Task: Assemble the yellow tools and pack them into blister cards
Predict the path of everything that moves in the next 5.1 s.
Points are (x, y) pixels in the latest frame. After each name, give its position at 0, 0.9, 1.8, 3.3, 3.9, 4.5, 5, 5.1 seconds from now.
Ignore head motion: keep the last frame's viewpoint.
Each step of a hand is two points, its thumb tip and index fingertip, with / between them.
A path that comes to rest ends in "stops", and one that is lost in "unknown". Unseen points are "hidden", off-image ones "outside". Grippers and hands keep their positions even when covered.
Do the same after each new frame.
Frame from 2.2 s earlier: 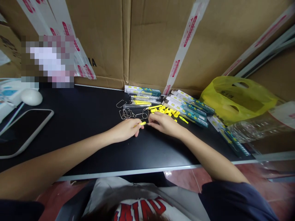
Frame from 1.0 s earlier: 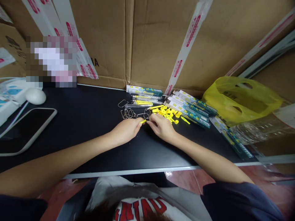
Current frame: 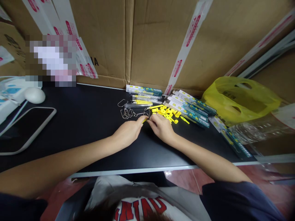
yellow plunger rod with spring: (143, 122) (144, 121) (140, 110) (136, 108) (138, 113) (138, 116) (135, 123) (135, 123)
metal wire hook: hidden hidden (151, 117) (142, 125) (139, 129) (133, 130) (128, 132) (130, 132)
left hand: (142, 125)/(147, 118) (145, 123)/(149, 112) (140, 106)/(145, 107) (138, 104)/(140, 103) (143, 111)/(145, 104) (143, 114)/(147, 107) (144, 114)/(144, 114) (144, 114)/(143, 114)
right hand: (149, 120)/(151, 124) (149, 120)/(154, 122) (152, 115)/(155, 115) (143, 130)/(146, 125) (142, 134)/(146, 131) (167, 119)/(168, 118) (166, 119)/(166, 116) (165, 120)/(166, 116)

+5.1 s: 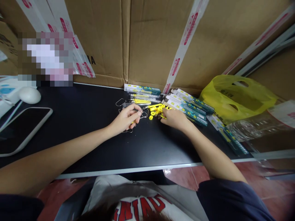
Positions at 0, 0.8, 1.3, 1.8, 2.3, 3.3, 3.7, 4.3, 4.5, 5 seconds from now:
yellow plunger rod with spring: (134, 122) (134, 125) (134, 126) (133, 127) (134, 127) (131, 130) (129, 135) (129, 134) stops
metal wire hook: (128, 131) (120, 136) (121, 138) (121, 138) (125, 137) (124, 140) (127, 140) (127, 142) (128, 140) (127, 138)
flat yellow threaded stem: hidden (156, 111) (149, 118) (150, 120) (151, 121) (149, 122) (147, 121) stops
right hand: (164, 118)/(164, 115) (153, 113)/(157, 111) (146, 119)/(147, 117) (146, 120)/(147, 120) (146, 120)/(147, 120) (146, 121)/(148, 123) (146, 121)/(145, 124) (146, 120)/(147, 120) (146, 119)/(148, 117) (146, 121)/(150, 119)

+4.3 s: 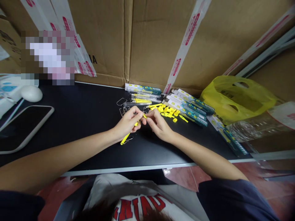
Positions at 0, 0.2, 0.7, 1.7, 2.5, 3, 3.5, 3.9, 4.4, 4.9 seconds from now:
yellow plunger rod with spring: (130, 133) (130, 132) (130, 131) (129, 132) (131, 131) (131, 129) (131, 129) (131, 129) (131, 130) (132, 127)
flat yellow threaded stem: (145, 117) (146, 116) (147, 118) (148, 117) (149, 115) (147, 111) (147, 111) (147, 111) (148, 113) (150, 110)
clear plastic tube: hidden hidden hidden hidden (138, 104) (138, 104) (138, 104) (162, 88) (162, 96) (155, 104)
left hand: (146, 113)/(141, 116) (146, 112)/(141, 115) (147, 115)/(141, 118) (145, 115)/(144, 121) (146, 116)/(144, 120) (145, 114)/(142, 118) (145, 114)/(143, 118) (144, 114)/(143, 118) (145, 116)/(143, 119) (140, 120)/(141, 114)
right hand: (147, 119)/(148, 119) (147, 118)/(149, 116) (147, 121)/(150, 119) (152, 116)/(151, 118) (155, 112)/(152, 112) (152, 102)/(151, 98) (150, 101)/(150, 99) (160, 91)/(162, 87) (163, 97)/(166, 96) (156, 103)/(160, 102)

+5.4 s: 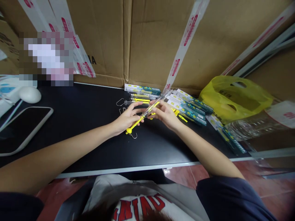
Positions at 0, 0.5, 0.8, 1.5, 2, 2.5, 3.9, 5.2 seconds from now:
yellow plunger rod with spring: (136, 124) (140, 122) (149, 111) (151, 110) (152, 110) (153, 110) (151, 111) (127, 99)
metal wire hook: (133, 136) (138, 132) (136, 122) hidden hidden hidden hidden (131, 123)
flat yellow threaded stem: (154, 106) (159, 103) (172, 93) (174, 91) (174, 88) (177, 88) (177, 95) (151, 107)
clear plastic tube: (157, 103) (162, 99) (174, 90) (175, 89) (166, 96) (163, 100) (162, 103) (134, 101)
left hand: (144, 118)/(144, 104) (145, 115)/(144, 108) (141, 112)/(141, 111) (146, 118)/(145, 121) (146, 119)/(144, 122) (145, 119)/(143, 123) (143, 118)/(142, 115) (121, 90)/(122, 98)
right hand: (152, 109)/(151, 104) (149, 113)/(150, 108) (161, 101)/(162, 98) (163, 98)/(164, 97) (154, 107)/(154, 105) (149, 112)/(152, 111) (147, 114)/(148, 115) (163, 118)/(160, 118)

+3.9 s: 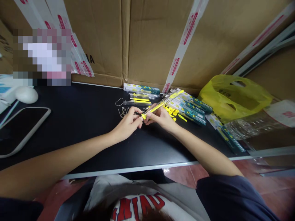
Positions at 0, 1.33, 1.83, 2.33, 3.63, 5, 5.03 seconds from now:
yellow plunger rod with spring: (151, 110) (127, 99) (125, 98) (126, 99) (130, 103) (131, 105) (131, 105)
flat yellow threaded stem: (177, 95) (150, 107) (150, 104) (151, 105) (155, 104) stops
clear plastic tube: (162, 103) (134, 101) (133, 99) (134, 101) (139, 103) stops
left hand: (143, 118)/(142, 115) (120, 90)/(121, 98) (118, 89)/(119, 97) (119, 90)/(121, 98) (124, 97)/(123, 102) (126, 100)/(125, 106) (126, 100)/(125, 106)
right hand: (147, 114)/(148, 115) (163, 117)/(160, 118) (159, 107)/(164, 106) (158, 109)/(162, 108) (158, 107)/(162, 102) (161, 111)/(158, 108) (161, 111)/(158, 108)

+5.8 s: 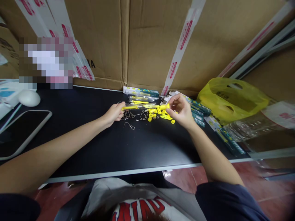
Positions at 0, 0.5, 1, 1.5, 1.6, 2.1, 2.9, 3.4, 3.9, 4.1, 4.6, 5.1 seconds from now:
yellow plunger rod with spring: (131, 107) (132, 109) (132, 109) (131, 106) (131, 105) (131, 106) (135, 113) (137, 113) (136, 112) (136, 109) stops
clear plastic tube: (139, 107) (140, 108) (140, 109) (139, 107) (139, 107) (138, 108) (144, 112) (146, 110) (145, 109) (144, 106) (143, 105) (143, 108)
yellow end cap: (166, 107) (162, 109) (159, 109) (158, 109) (158, 109) (157, 113) (163, 110) (164, 105) (163, 103) (161, 101) (159, 99) (161, 105)
small yellow nut: hidden hidden hidden hidden hidden hidden hidden hidden hidden (173, 121) (173, 121) (168, 105)
left hand: (125, 102)/(124, 109) (125, 103)/(125, 109) (126, 103)/(124, 109) (123, 100)/(125, 106) (123, 99)/(125, 105) (123, 99)/(125, 105) (138, 110)/(133, 115) (137, 109)/(133, 116) (135, 108)/(132, 115) (133, 106)/(131, 112) (132, 105)/(130, 111) (132, 106)/(127, 111)
right hand: (164, 110)/(171, 104) (160, 113)/(167, 107) (159, 114)/(163, 109) (159, 110)/(162, 108) (160, 109)/(161, 107) (158, 106)/(156, 110) (165, 102)/(162, 108) (171, 100)/(164, 103) (167, 103)/(165, 101) (173, 98)/(172, 97) (172, 124)/(174, 121) (167, 108)/(170, 104)

